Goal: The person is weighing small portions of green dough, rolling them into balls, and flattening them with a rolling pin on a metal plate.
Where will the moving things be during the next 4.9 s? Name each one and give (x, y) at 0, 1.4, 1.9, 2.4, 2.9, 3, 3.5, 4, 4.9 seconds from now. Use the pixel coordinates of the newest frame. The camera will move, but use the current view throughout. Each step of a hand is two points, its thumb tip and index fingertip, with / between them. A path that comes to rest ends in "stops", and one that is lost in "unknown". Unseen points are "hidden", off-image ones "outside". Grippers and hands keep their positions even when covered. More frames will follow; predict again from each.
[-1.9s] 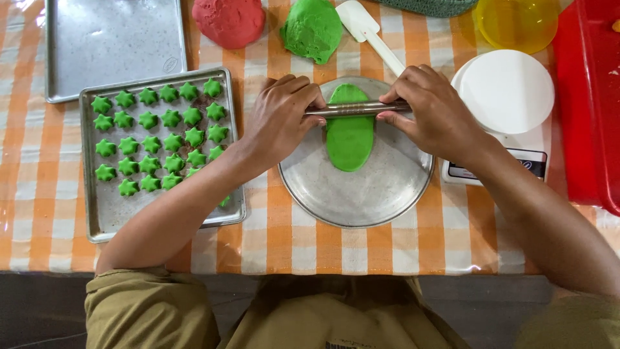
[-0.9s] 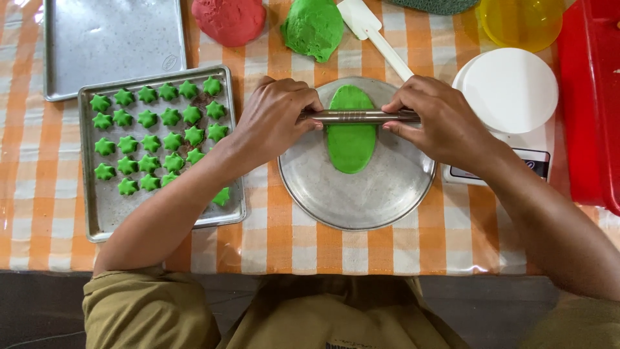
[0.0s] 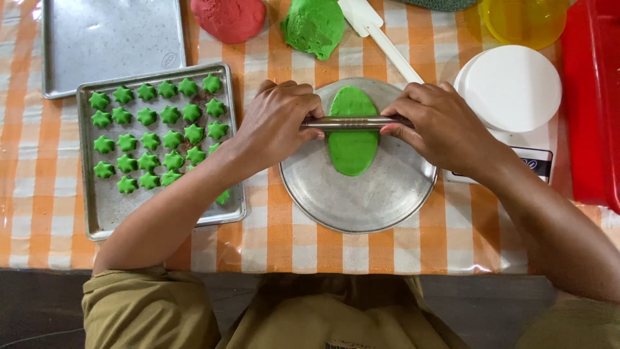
metal rolling pin: (352, 123) (358, 135) (359, 144) (358, 146) (361, 154) (359, 154) (360, 167) stops
left hand: (316, 134)/(316, 119) (323, 141)/(315, 131) (324, 157)/(319, 133) (324, 155)/(311, 146) (323, 163)/(313, 150) (317, 164)/(308, 155) (321, 180)/(318, 153) (310, 178)/(311, 159) (317, 179)/(319, 155)
right hand: (381, 130)/(385, 118) (389, 139)/(398, 127) (392, 154)/(396, 139) (389, 153)/(395, 144) (387, 168)/(395, 149) (391, 164)/(399, 155) (391, 178)/(395, 162) stops

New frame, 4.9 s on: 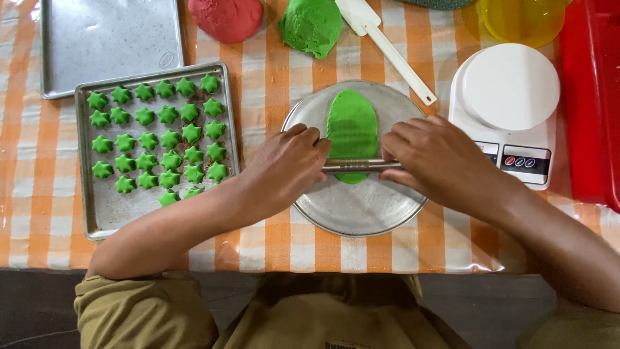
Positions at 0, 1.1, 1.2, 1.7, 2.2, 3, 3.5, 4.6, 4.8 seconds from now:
metal rolling pin: (356, 166) (359, 146) (357, 147) (357, 135) (356, 125) (356, 113) (354, 103) (354, 98) (355, 104)
left hand: (315, 178)/(317, 155) (326, 156)/(320, 134) (325, 155)/(320, 137) (326, 147)/(318, 127) (323, 128)/(317, 123) (319, 122)/(316, 107) (322, 118)/(315, 94) (318, 115)/(311, 98) (322, 117)/(309, 98)
right hand: (386, 176)/(391, 160) (387, 160)/(392, 137) (389, 157)/(392, 141) (385, 147)/(389, 127) (384, 132)/(388, 119) (391, 120)/(394, 102) (389, 115)/(393, 89) (385, 108)/(398, 89) (384, 117)/(400, 94)

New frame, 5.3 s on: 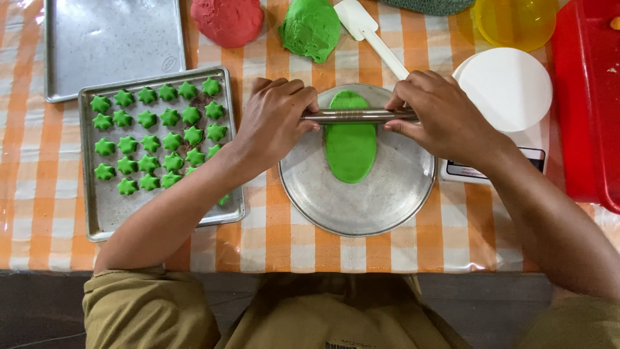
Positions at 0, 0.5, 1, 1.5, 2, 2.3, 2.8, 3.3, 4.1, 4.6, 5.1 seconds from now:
metal rolling pin: (356, 116) (354, 123) (355, 129) (357, 139) (356, 149) (352, 150) (356, 158) (355, 171) (355, 181) (356, 163) (356, 152)
left hand: (316, 125)/(311, 113) (317, 128)/(311, 121) (317, 135)/(312, 133) (324, 145)/(315, 135) (321, 157)/(313, 143) (312, 153)/(305, 147) (317, 169)/(311, 156) (322, 182)/(311, 165) (321, 196)/(316, 166) (321, 178)/(316, 149) (323, 166)/(315, 138)
right hand: (386, 126)/(390, 109) (384, 128)/(388, 117) (384, 130)/(386, 124) (383, 149)/(390, 133) (383, 162)/(394, 146) (384, 152)/(393, 146) (383, 172)/(393, 156) (381, 184)/(388, 164) (382, 195)/(389, 177) (382, 177)/(387, 156) (383, 167)/(388, 143)

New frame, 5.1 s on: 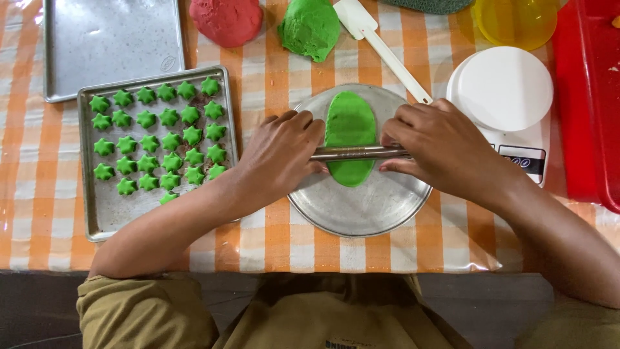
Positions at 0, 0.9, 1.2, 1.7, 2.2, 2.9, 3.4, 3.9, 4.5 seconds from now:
metal rolling pin: (356, 152) (354, 131) (356, 131) (354, 117) (352, 107) (351, 89) (349, 86) (353, 102) (355, 116)
left hand: (323, 166)/(314, 138) (324, 138)/(315, 132) (320, 141)/(315, 124) (316, 129)/(311, 112) (314, 122)/(310, 103) (314, 102)/(313, 88) (316, 98)/(308, 87) (310, 106)/(315, 90) (318, 117)/(316, 112)
right hand: (383, 167)/(388, 143) (382, 140)/(390, 129) (387, 142)/(391, 122) (389, 127)/(390, 104) (387, 113)/(390, 93) (383, 99)/(386, 82) (382, 90)/(387, 80) (387, 108)/(381, 89) (390, 122)/(392, 117)

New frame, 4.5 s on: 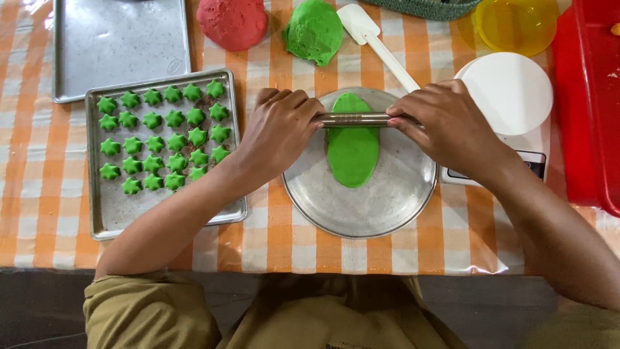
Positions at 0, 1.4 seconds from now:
metal rolling pin: (356, 119) (356, 163)
left hand: (320, 120)/(318, 115) (319, 168)/(318, 151)
right hand: (391, 125)/(393, 120) (382, 173)/(388, 157)

